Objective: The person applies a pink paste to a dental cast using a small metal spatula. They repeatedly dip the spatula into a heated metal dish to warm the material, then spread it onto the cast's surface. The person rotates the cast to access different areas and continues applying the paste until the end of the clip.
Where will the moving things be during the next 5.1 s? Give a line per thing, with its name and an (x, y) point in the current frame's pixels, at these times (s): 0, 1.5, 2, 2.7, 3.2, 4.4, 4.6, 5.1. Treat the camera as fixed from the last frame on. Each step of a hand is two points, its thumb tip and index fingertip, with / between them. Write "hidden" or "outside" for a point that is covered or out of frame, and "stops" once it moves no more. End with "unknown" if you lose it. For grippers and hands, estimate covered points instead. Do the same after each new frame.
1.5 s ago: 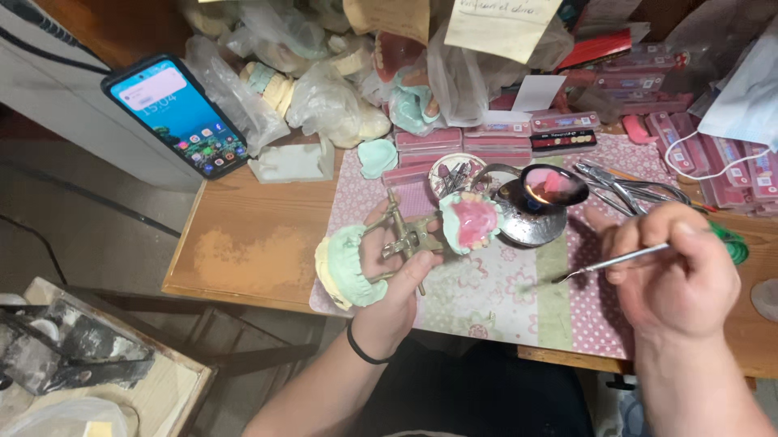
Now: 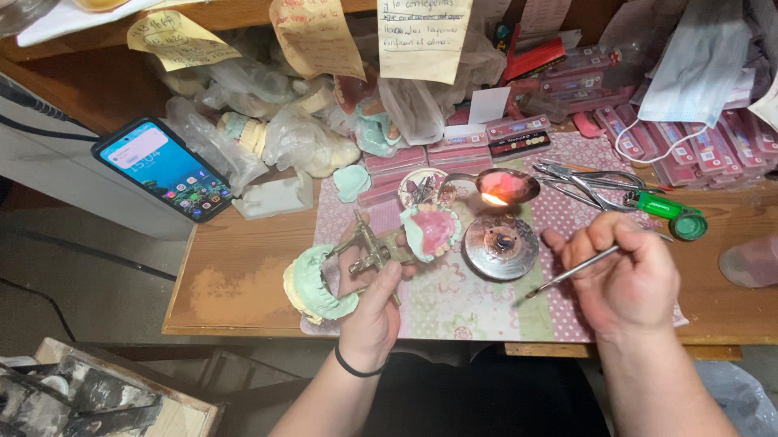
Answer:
small metal spatula: (569, 274) (562, 275) (612, 234) (589, 212) (519, 265) (535, 261) stops
left hand: (397, 262)/(363, 220) (394, 261)/(364, 216) (401, 264)/(369, 217) (399, 265)/(369, 219) (403, 264)/(372, 218) (401, 267)/(377, 231) (400, 268)/(375, 231) (397, 268)/(373, 221)
right hand: (622, 228)/(612, 254) (606, 236)/(593, 254) (640, 224)/(612, 232) (615, 205)/(595, 210) (547, 278)/(525, 263) (564, 273)/(544, 262) stops

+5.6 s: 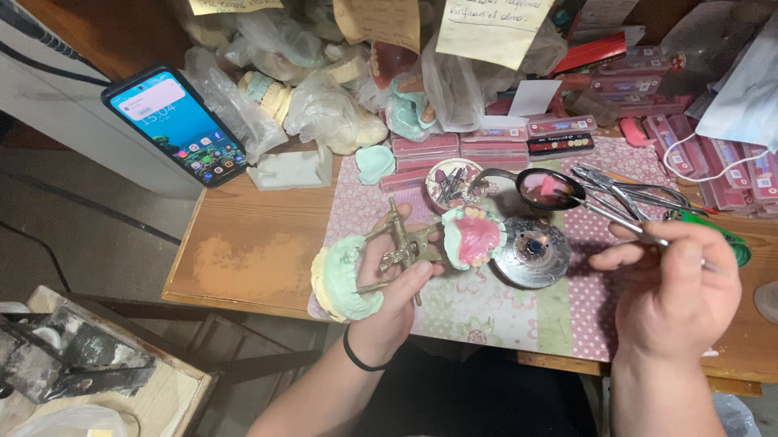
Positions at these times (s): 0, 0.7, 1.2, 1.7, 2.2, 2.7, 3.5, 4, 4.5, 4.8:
small metal spatula: (639, 232) (618, 252) (584, 266) (575, 268) (569, 274) (566, 282) (629, 236) (615, 257) (564, 271) (564, 274)
left hand: (429, 266)/(404, 211) (432, 264)/(412, 210) (432, 265)/(411, 211) (436, 265)/(429, 219) (439, 266)/(413, 206) (441, 269)/(431, 233) (439, 265)/(433, 236) (440, 268)/(431, 236) (441, 268)/(442, 243) (440, 269)/(439, 243)
right hand: (683, 243)/(655, 235) (662, 260)/(634, 253) (625, 275)/(600, 264) (606, 283)/(585, 264) (595, 293)/(577, 273) (592, 305)/(573, 284) (662, 240)/(637, 234) (654, 279)/(629, 259) (591, 291)/(573, 272) (592, 293)/(575, 274)

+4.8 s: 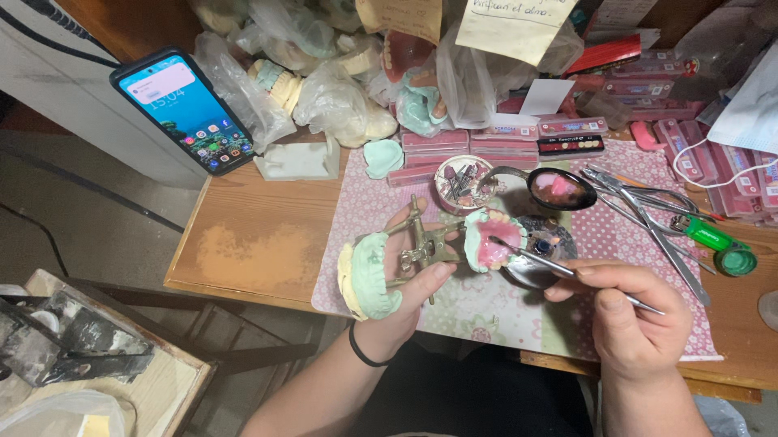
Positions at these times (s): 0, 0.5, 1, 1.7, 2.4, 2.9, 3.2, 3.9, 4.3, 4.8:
small metal spatula: (576, 276) (574, 277) (567, 276) (574, 273) (582, 278) (581, 281) (575, 280) (572, 290) (670, 281) (652, 272)
left hand: (452, 265)/(451, 239) (451, 266)/(440, 230) (452, 266)/(446, 234) (453, 267)/(447, 235) (455, 267)/(451, 233) (454, 264)/(451, 238) (453, 264)/(449, 231) (453, 265)/(451, 238) (457, 261)/(448, 230) (454, 263)/(422, 201)
right hand: (605, 295)/(587, 276) (601, 296)/(584, 279) (593, 299)/(578, 278) (600, 294)/(586, 273) (612, 297)/(593, 276) (609, 303)/(592, 283) (602, 304)/(584, 284) (599, 310)/(580, 290) (694, 279)/(667, 274) (673, 264)/(651, 265)

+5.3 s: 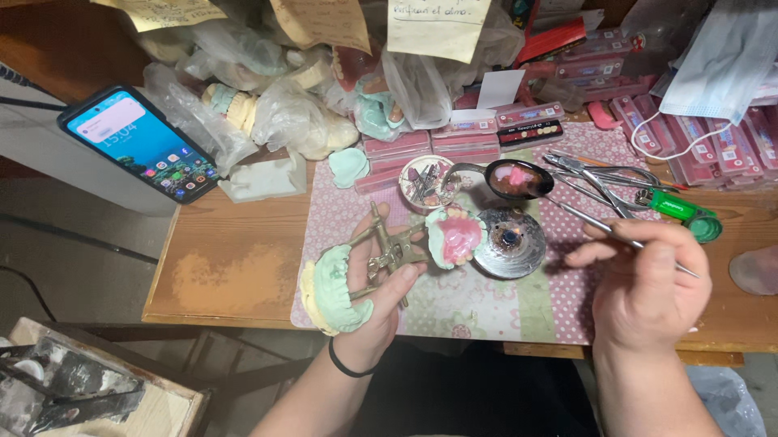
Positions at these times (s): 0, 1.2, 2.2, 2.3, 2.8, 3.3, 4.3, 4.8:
small metal spatula: (620, 235) (531, 290) (543, 293) (545, 290) (545, 286) (602, 226) (524, 273) (524, 274)
left hand: (415, 267)/(381, 207) (412, 271)/(401, 237) (408, 268)/(379, 213) (408, 268)/(378, 212) (406, 267)/(377, 210) (404, 268)/(375, 209) (409, 269)/(378, 210) (411, 270)/(392, 225)
right hand: (656, 245)/(625, 234) (557, 312)/(531, 295) (569, 313)/(545, 298) (574, 310)/(548, 294) (570, 308)/(549, 291) (638, 239)/(616, 229) (550, 297)/(527, 272) (550, 295)/(526, 274)

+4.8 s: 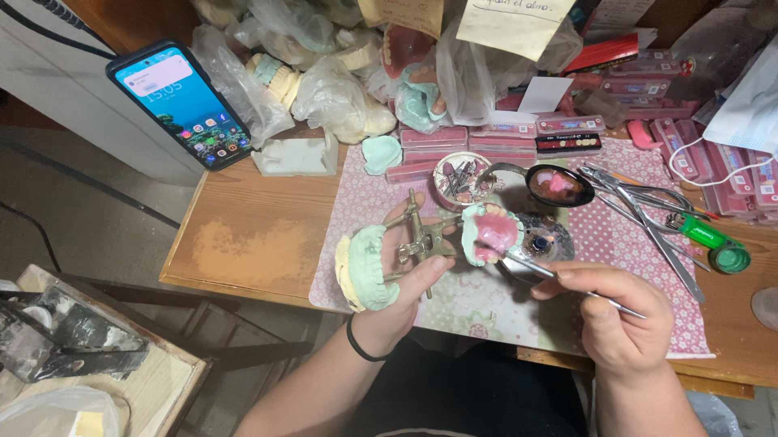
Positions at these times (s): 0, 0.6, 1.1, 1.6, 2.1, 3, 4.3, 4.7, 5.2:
small metal spatula: (562, 279) (569, 289) (577, 294) (573, 292) (574, 301) (579, 291) (637, 266) stops
left hand: (449, 261)/(433, 214) (448, 261)/(439, 228) (446, 261)/(425, 211) (444, 260)/(417, 201) (444, 258)/(416, 196) (445, 259)/(416, 196) (441, 253)/(435, 213) (440, 256)/(415, 200) (440, 255)/(420, 202)
right hand: (588, 303)/(563, 280) (597, 310)/(570, 289) (604, 317)/(576, 300) (603, 314)/(579, 295) (597, 326)/(572, 306) (606, 319)/(580, 293) (666, 262)/(639, 265) (674, 256)/(643, 263) (676, 253)/(644, 261)

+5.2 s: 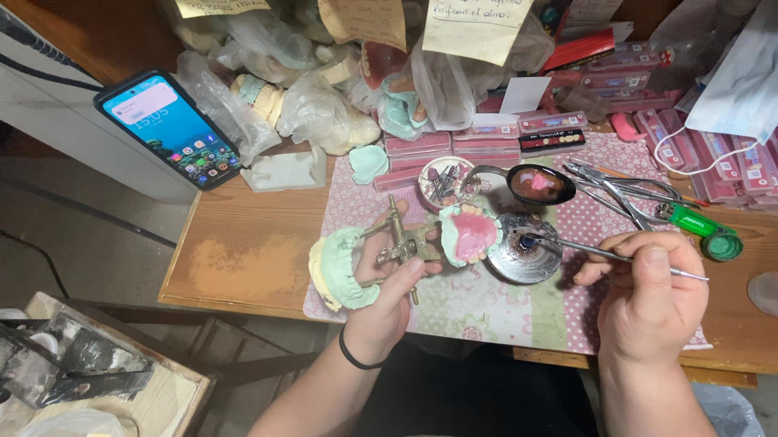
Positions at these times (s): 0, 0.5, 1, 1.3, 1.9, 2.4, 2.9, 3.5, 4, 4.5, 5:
small metal spatula: (616, 256) (617, 257) (618, 258) (620, 260) (547, 294) (538, 292) (543, 285) (566, 278) (552, 278) (559, 274) (556, 270)
left hand: (423, 261)/(402, 209) (423, 259)/(404, 208) (423, 261)/(404, 210) (423, 261)/(403, 208) (422, 259)/(404, 205) (422, 260)/(406, 209) (425, 262)/(410, 210) (427, 263)/(405, 215) (428, 264)/(419, 220) (430, 266)/(420, 220) (427, 267)/(409, 218)
right hand: (652, 246)/(624, 255) (651, 247)/(626, 255) (651, 248)/(626, 256) (654, 253)/(627, 258) (567, 319)/(539, 293) (556, 319)/(531, 287) (557, 308)/(535, 278) (586, 290)/(564, 272) (570, 291)/(550, 273) (584, 290)/(556, 269) (578, 284)/(554, 267)

